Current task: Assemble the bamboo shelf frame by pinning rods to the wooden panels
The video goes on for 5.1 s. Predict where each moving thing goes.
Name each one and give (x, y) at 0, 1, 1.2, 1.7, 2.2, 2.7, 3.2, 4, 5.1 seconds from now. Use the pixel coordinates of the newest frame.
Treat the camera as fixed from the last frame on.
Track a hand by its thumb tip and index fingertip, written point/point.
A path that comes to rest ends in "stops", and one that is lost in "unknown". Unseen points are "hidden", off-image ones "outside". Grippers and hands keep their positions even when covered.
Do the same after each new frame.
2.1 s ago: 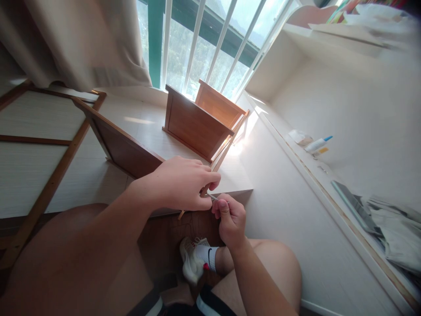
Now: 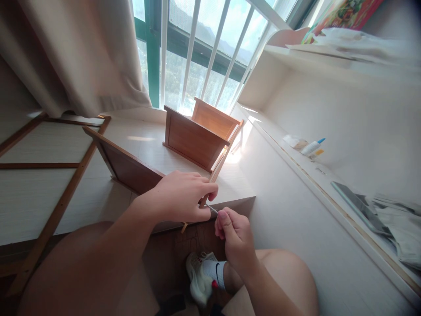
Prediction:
bamboo shelf assembly with three panels: (192, 146) (193, 143) (193, 143) (194, 143) (194, 143) (195, 143) (197, 144) (202, 142) (206, 142)
right hand: (221, 212)/(222, 235) (226, 205)/(227, 230) (228, 205)/(228, 230) (220, 213)/(220, 233) (222, 212)/(222, 223) (219, 212)/(217, 228) (220, 201)/(218, 228) (218, 212)/(217, 225) (221, 205)/(223, 229)

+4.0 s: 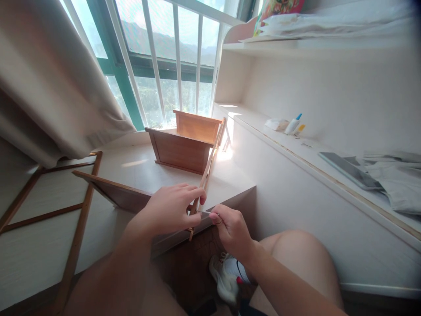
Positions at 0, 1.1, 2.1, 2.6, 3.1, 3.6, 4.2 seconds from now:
bamboo shelf assembly with three panels: (181, 155) (185, 154) (186, 155) (186, 155) (189, 153) (192, 153) (197, 154)
right hand: (212, 214)/(215, 226) (211, 208)/(220, 228) (213, 209)/(219, 226) (210, 214)/(213, 222) (211, 214)/(212, 221) (210, 217)/(212, 221) (211, 230)/(210, 223)

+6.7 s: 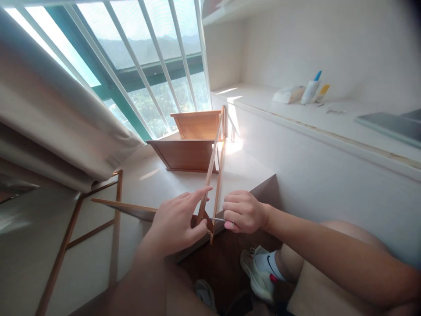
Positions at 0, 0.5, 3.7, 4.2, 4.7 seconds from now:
bamboo shelf assembly with three panels: (186, 159) (182, 159) (167, 173) (171, 171) (186, 173)
small metal screwdriver: (221, 219) (272, 267) (183, 222) (211, 214) (260, 171)
right hand: (223, 226)/(231, 222) (275, 266)/(279, 278) (188, 216)/(185, 221) (214, 212)/(210, 219) (267, 170)/(261, 175)

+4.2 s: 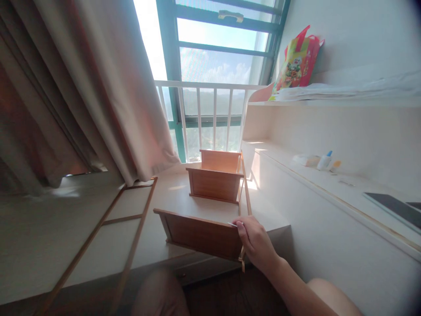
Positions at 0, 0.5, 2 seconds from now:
small metal screwdriver: (234, 226) (276, 210) (256, 209)
right hand: (238, 224)/(232, 231) (281, 209)/(276, 213) (264, 208)/(260, 217)

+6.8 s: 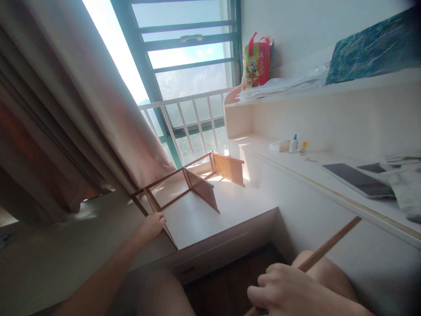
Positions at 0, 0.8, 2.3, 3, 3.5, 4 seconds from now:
bamboo shelf assembly with three panels: (199, 190) (201, 188) (200, 181) (205, 182) (209, 185) (209, 189)
ladder-shaped bamboo side frame: (303, 268) (220, 225) (211, 202) (219, 200) stops
left hand: (170, 217)/(165, 223) (170, 224)/(168, 223) (186, 229)/(184, 231) (200, 222)/(195, 231) (203, 222)/(196, 232) (205, 219)/(197, 229)
right hand: outside (234, 222)/(241, 219) (221, 184)/(223, 186) (237, 194)/(228, 201) (224, 210)/(218, 211) (229, 217)/(220, 220)

